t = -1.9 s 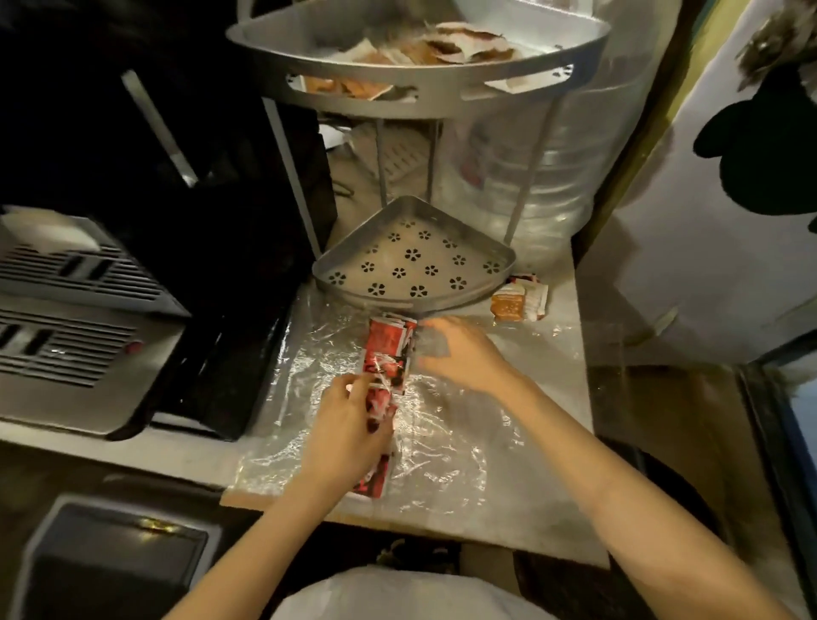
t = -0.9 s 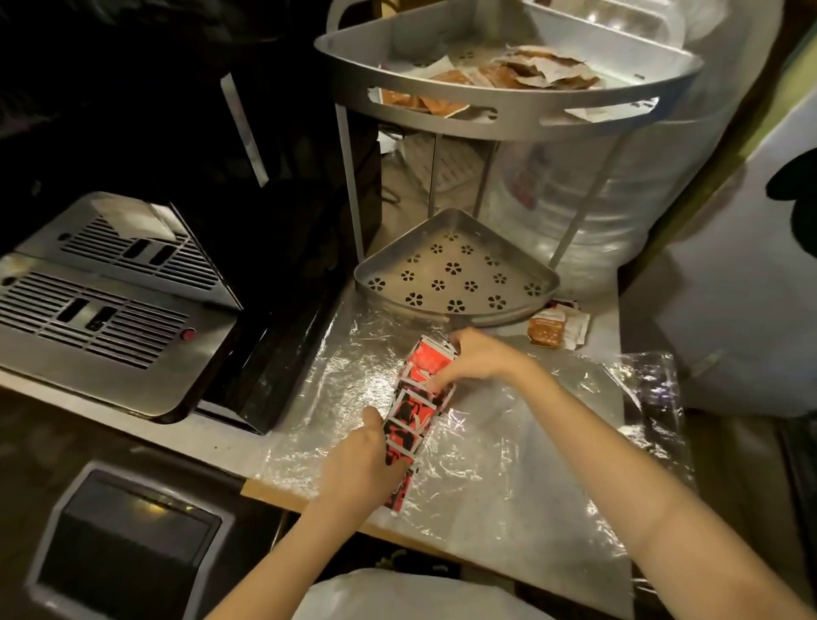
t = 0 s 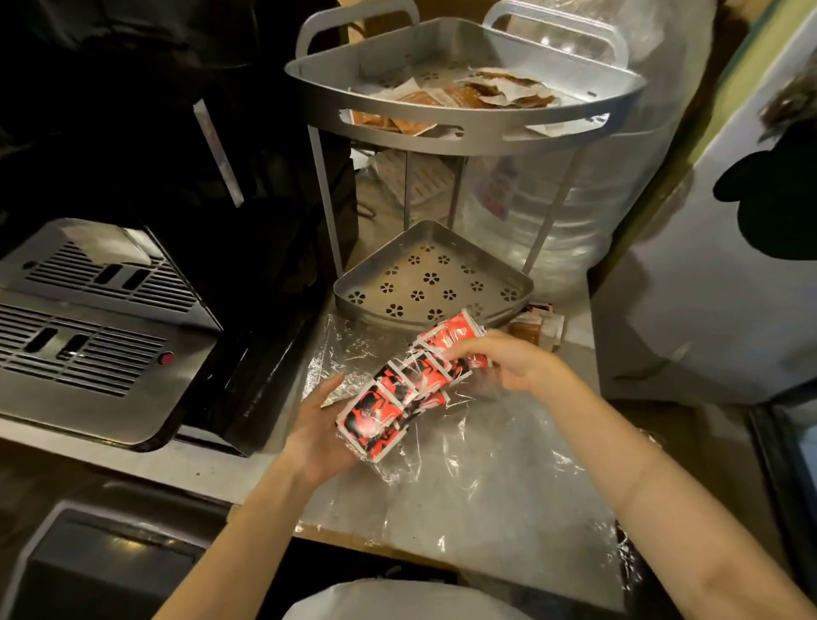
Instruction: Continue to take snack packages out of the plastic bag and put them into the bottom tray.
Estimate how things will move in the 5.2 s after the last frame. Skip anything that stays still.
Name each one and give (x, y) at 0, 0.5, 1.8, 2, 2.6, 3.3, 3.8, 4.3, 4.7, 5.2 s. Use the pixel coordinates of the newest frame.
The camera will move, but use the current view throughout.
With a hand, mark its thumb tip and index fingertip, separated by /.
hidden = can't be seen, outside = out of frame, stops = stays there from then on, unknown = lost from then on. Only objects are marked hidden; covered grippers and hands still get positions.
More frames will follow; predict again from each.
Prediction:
bunch of red snack packets: (411, 384) (424, 396) (499, 253) (510, 197) (556, 43) (456, 248) (436, 272) (436, 281) (431, 260) (434, 257)
clear plastic bag: (479, 454) (487, 473) (459, 355) (461, 302) (474, 191) (444, 275) (441, 267) (438, 273) (443, 254) (449, 238)
left hand: (357, 375)/(398, 399) (353, 382)/(398, 409) (459, 252)/(467, 245) (452, 210)/(472, 191) (442, 143)/(478, 69) (416, 271)/(424, 238) (402, 241)/(400, 225) (380, 265)/(386, 256) (376, 232)/(377, 229) (375, 223)/(372, 212)
right hand: (440, 362)/(438, 351) (442, 387)/(442, 369) (524, 285)/(519, 257) (530, 240)/(532, 202) (554, 164)/(589, 96) (480, 277)/(485, 242) (498, 263)/(499, 247) (505, 274)/(503, 259) (528, 252)/(521, 242) (539, 231)/(533, 221)

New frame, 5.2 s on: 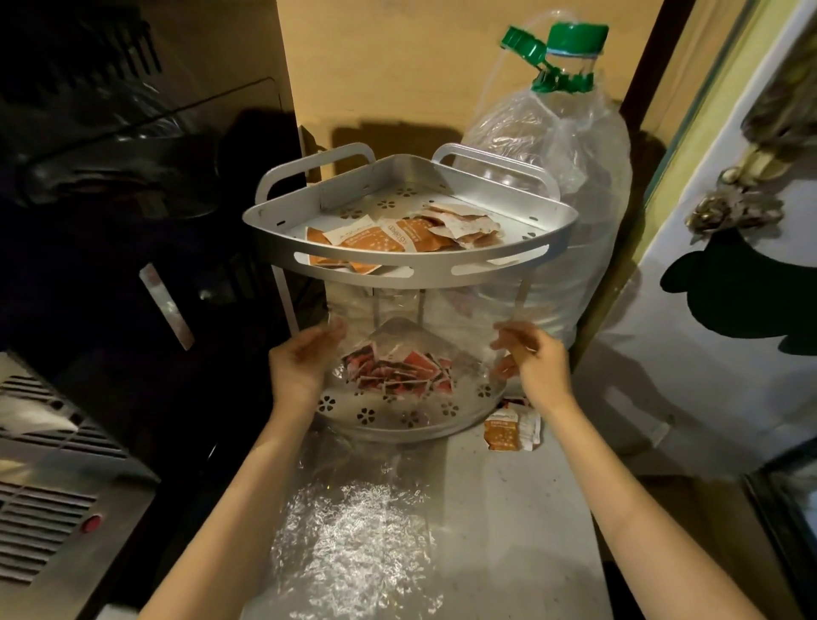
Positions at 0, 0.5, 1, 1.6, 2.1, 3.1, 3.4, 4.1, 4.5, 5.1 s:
bunch of red snack packets: (398, 372) (401, 401) (409, 368) (414, 376) stops
clear plastic bag: (415, 345) (414, 387) (423, 335) (431, 331) (440, 325) (445, 309) (460, 375) (472, 540) (404, 563) (334, 567)
left hand: (341, 334)/(337, 322) (363, 387)/(354, 382) (343, 335)/(339, 313) (354, 357)/(329, 330) (378, 335)/(374, 320) (319, 316)/(316, 308) (304, 357)/(310, 363) (326, 479)/(348, 484) (370, 517)/(374, 498) (323, 519)/(307, 463)
right hand: (503, 334)/(496, 324) (476, 399)/(475, 383) (503, 329)/(491, 326) (499, 358)/(505, 339) (496, 366)/(497, 352) (564, 315)/(569, 297) (621, 349)/(607, 339) (596, 429)/(565, 442) (493, 435)/(475, 406) (353, 470)/(350, 441)

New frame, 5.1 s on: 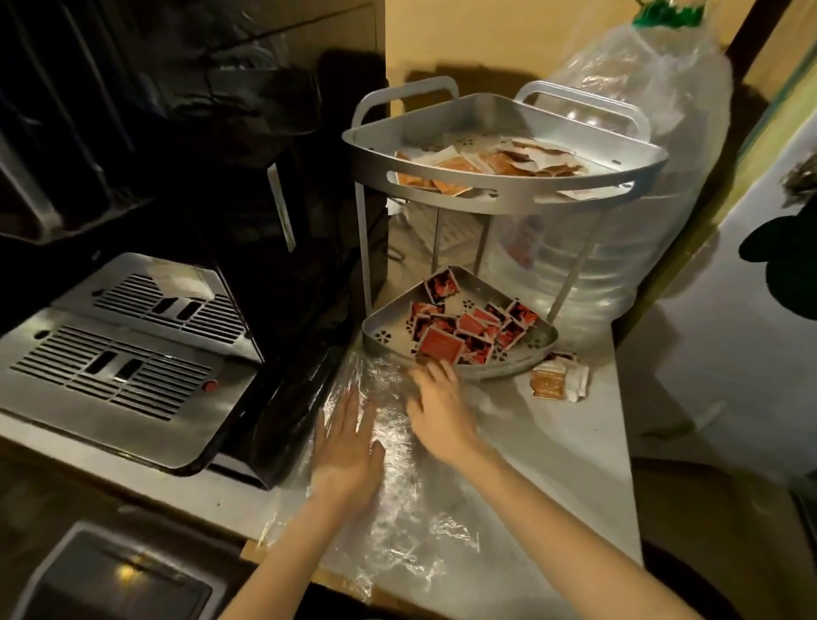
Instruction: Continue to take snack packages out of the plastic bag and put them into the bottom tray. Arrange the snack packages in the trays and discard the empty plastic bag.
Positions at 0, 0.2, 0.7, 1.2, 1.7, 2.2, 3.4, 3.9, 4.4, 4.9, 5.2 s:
clear plastic bag: (389, 467) (390, 473) (396, 476) (413, 384) stops
orange and white snack packets: (559, 381) (559, 381) (559, 381) (559, 381) (568, 372) (578, 380) (472, 150) stops
left hand: (379, 429)/(367, 382) (387, 436)/(367, 389) (398, 435)/(371, 392) (495, 411)/(460, 397) (554, 420)/(556, 384) (550, 377)/(567, 370) (468, 127)/(480, 128) (588, 87)/(614, 57) (660, 329)/(676, 290) (581, 399)/(573, 378) (579, 391)/(567, 367)
right hand: (409, 391)/(407, 368) (408, 431)/(422, 413) (407, 448)/(422, 406) (523, 400)/(517, 380) (569, 384)/(579, 350) (576, 376)/(574, 367) (491, 131)/(468, 139) (583, 103)/(564, 55) (648, 309)/(657, 272) (579, 367)/(580, 346) (574, 373)/(574, 348)

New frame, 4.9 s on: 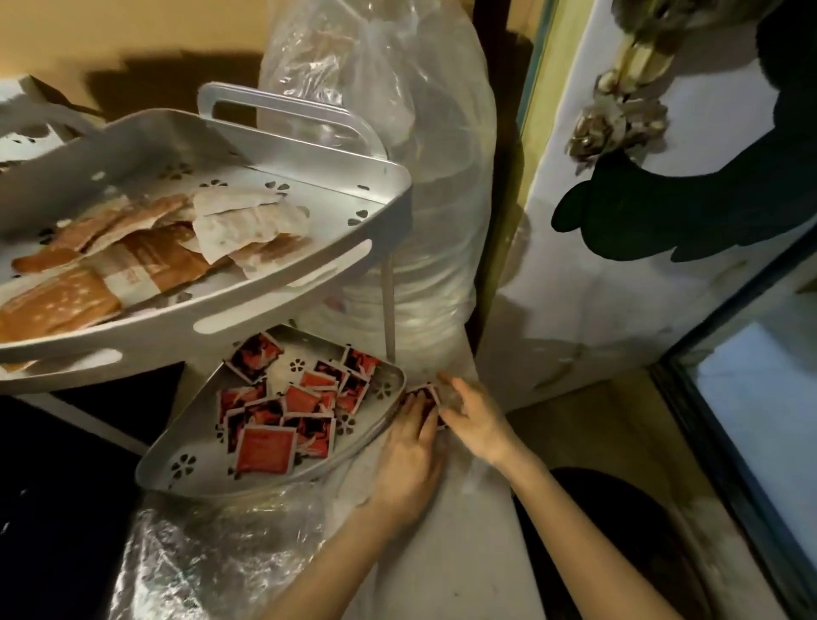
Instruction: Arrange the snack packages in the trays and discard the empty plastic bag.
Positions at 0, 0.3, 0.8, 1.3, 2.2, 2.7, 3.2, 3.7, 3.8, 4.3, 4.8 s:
clear plastic bag: (223, 556) (223, 556) (223, 556) (223, 556) (223, 556) (223, 556) outside outside outside outside outside
crinkled clear plastic sheet: (211, 562) (211, 562) (211, 562) (211, 562) (211, 562) (211, 562) outside outside outside outside outside
single red and black snack packet: (425, 400) (426, 407) (434, 438) (325, 409) (279, 400) stops
left hand: (447, 449)/(437, 417) (443, 439)/(428, 404) (436, 456)/(442, 421) (316, 431)/(326, 395) (238, 420)/(252, 396) outside outside outside outside outside outside
right hand: (437, 406)/(434, 374) (435, 412)/(429, 378) (440, 434)/(439, 412) (328, 398)/(320, 396) (297, 406)/(289, 375) (306, 603)/(345, 527) outside/(285, 593) outside outside outside/(330, 583) (375, 568)/outside

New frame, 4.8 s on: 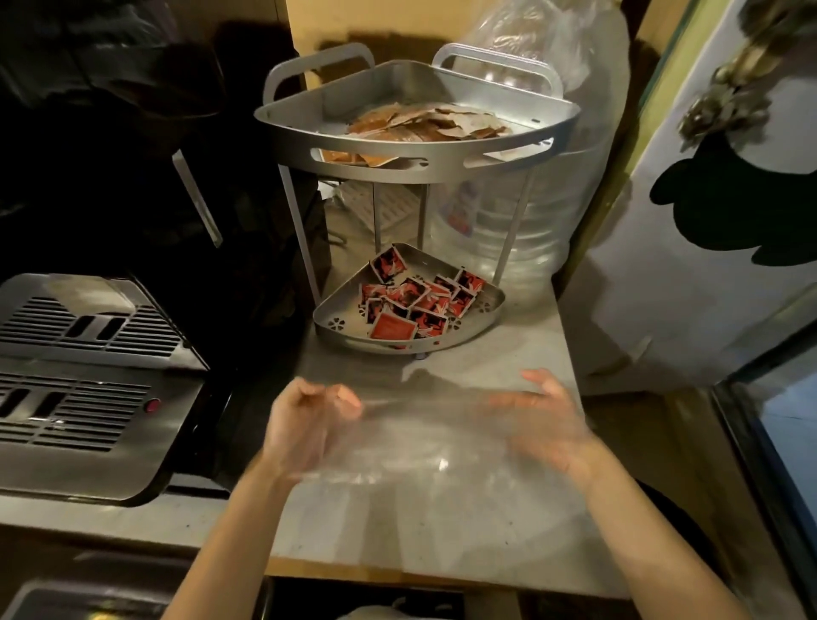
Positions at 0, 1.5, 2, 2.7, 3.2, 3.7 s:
clear plastic bag: (428, 435) (449, 557) outside outside outside outside
crinkled clear plastic sheet: (421, 437) (452, 577) outside outside outside outside
black swing lid of trash bin: (96, 606) (96, 606) (96, 606) (96, 606) outside outside
left hand: (341, 378)/(358, 408) (425, 488)/(396, 453) outside outside outside outside
right hand: (500, 370)/(473, 410) (428, 459)/(423, 448) outside outside outside outside

